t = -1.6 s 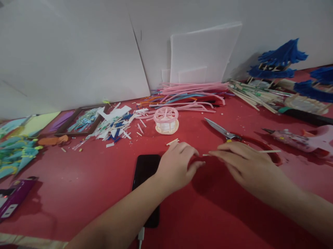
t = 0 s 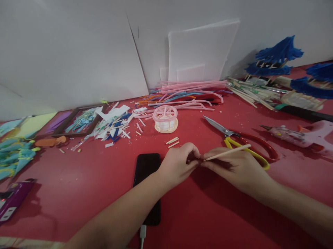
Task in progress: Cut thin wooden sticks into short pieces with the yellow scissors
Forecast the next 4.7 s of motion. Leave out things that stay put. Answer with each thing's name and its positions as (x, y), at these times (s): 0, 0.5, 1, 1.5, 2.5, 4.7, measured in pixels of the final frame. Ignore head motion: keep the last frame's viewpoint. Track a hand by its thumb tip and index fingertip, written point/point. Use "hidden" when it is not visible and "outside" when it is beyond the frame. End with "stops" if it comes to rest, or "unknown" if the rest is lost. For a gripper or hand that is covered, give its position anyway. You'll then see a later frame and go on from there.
long thin wooden stick: (227, 153) (218, 154) (211, 155) (206, 152) (214, 152) (218, 152)
left hand: (196, 162)/(197, 160) (190, 165)/(197, 161) (197, 165)/(199, 153) (195, 165)/(200, 154) (195, 164)/(203, 140) (201, 166)/(196, 147)
right hand: (204, 160)/(200, 164) (211, 159)/(200, 162) (208, 160)/(200, 163) stops

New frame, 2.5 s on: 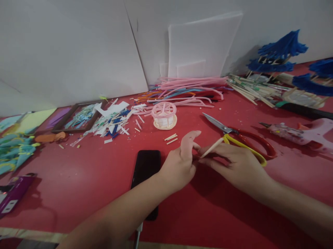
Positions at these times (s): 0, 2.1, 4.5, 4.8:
yellow and red handled scissors: (229, 131) hidden (226, 155) (226, 155)
long thin wooden stick: (211, 149) (216, 149) (231, 129) (229, 127)
left hand: (192, 160)/(200, 136) (198, 163)/(194, 144) (203, 156)/(202, 156) (205, 155)/(202, 156)

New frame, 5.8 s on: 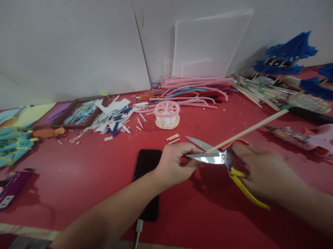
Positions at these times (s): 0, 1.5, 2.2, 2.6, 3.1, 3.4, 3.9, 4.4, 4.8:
yellow and red handled scissors: (226, 158) (241, 133) (234, 132) stops
long thin wooden stick: (243, 133) (212, 118) (214, 157) (213, 157) (212, 158) (215, 151) (232, 147) (235, 138) (233, 139)
left hand: (198, 159)/(205, 161) (195, 139)/(188, 145) (202, 155)/(201, 161) (196, 159)/(200, 160) (196, 161)/(197, 163) (197, 153)/(196, 157) (183, 141)/(183, 136) (191, 156)/(195, 158) (190, 158)/(194, 156)
right hand: (226, 163)/(233, 164) (238, 139)/(251, 146) (222, 158)/(212, 157) (219, 157)/(211, 158) (217, 157)/(212, 163) (218, 150)/(215, 154) (237, 143)/(220, 136) (222, 145)/(216, 148) (220, 146)/(215, 148)

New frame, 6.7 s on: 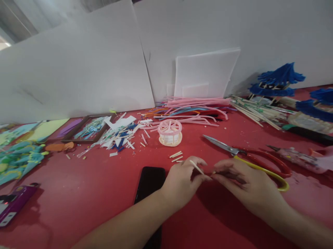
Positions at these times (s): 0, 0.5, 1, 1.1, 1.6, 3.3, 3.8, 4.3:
long thin wooden stick: (198, 168) (206, 170) (210, 173) (212, 173) (214, 176) (215, 176) (214, 176) (216, 178)
left hand: (204, 177)/(207, 169) (199, 180)/(210, 168) (203, 179)/(215, 174) (202, 180)/(215, 174) (205, 184)/(214, 171) (212, 187)/(204, 177) (212, 187)/(202, 176) (207, 186)/(203, 176)
right hand: (215, 173)/(211, 172) (217, 177)/(206, 178) (213, 179)/(208, 185) (212, 181)/(207, 185) (212, 181)/(208, 188) (266, 171)/(262, 168) unknown

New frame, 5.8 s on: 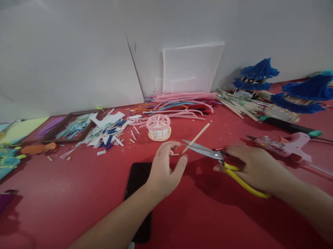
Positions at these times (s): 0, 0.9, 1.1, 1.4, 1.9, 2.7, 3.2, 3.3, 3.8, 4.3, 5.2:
yellow and red handled scissors: (220, 156) (214, 170) (214, 171) (214, 170) (213, 170) (216, 172) (215, 172) (215, 171) (213, 170) (209, 165) (222, 143)
long thin wooden stick: (196, 139) (209, 160) (210, 160) (209, 156) (208, 159) (211, 160) (213, 162) (214, 161) (210, 159) (205, 153) (174, 136)
left hand: (181, 154)/(180, 146) (188, 170)/(195, 176) (188, 170)/(194, 175) (193, 171)/(194, 175) (198, 173)/(197, 175) (194, 174)/(198, 177) (198, 172)/(198, 177) (198, 173)/(199, 178) (190, 175)/(195, 176) (184, 167)/(192, 168) (178, 148)/(172, 153)
right hand: (214, 163)/(226, 163) (208, 177)/(214, 174) (217, 175)/(217, 176) (220, 176)/(219, 177) (217, 175)/(217, 173) (220, 178)/(220, 177) (217, 176)/(216, 172) (217, 176)/(216, 172) (216, 174)/(216, 172) (205, 177)/(207, 159) (220, 154)/(232, 157)

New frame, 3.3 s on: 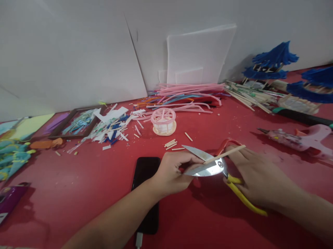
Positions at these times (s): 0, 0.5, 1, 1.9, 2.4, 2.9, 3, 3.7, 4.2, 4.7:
yellow and red handled scissors: (222, 165) (221, 164) (216, 159) (230, 136) (226, 139) stops
long thin wooden stick: (223, 155) (218, 152) (213, 147) (179, 129) (210, 153) (212, 165) (212, 165) (214, 162) (225, 157) (222, 157)
short wooden stick piece: hidden hidden hidden hidden hidden hidden hidden (206, 166) (180, 144) (177, 144)
left hand: (205, 166)/(206, 172) (197, 169)/(202, 170) (190, 161)/(199, 162) (184, 142)/(177, 147) (193, 158)/(193, 163) (205, 167)/(197, 171) (204, 168)/(197, 171) (200, 167)/(197, 171) (179, 149)/(179, 137) (182, 153)/(183, 154)
right hand: (224, 170)/(223, 166) (223, 168)/(224, 166) (212, 171)/(213, 152) (229, 148)/(241, 150) (239, 147)/(238, 150) (219, 168)/(208, 167) (218, 168)/(208, 166) (217, 165)/(216, 169) (224, 158)/(212, 156) (222, 157)/(212, 155)

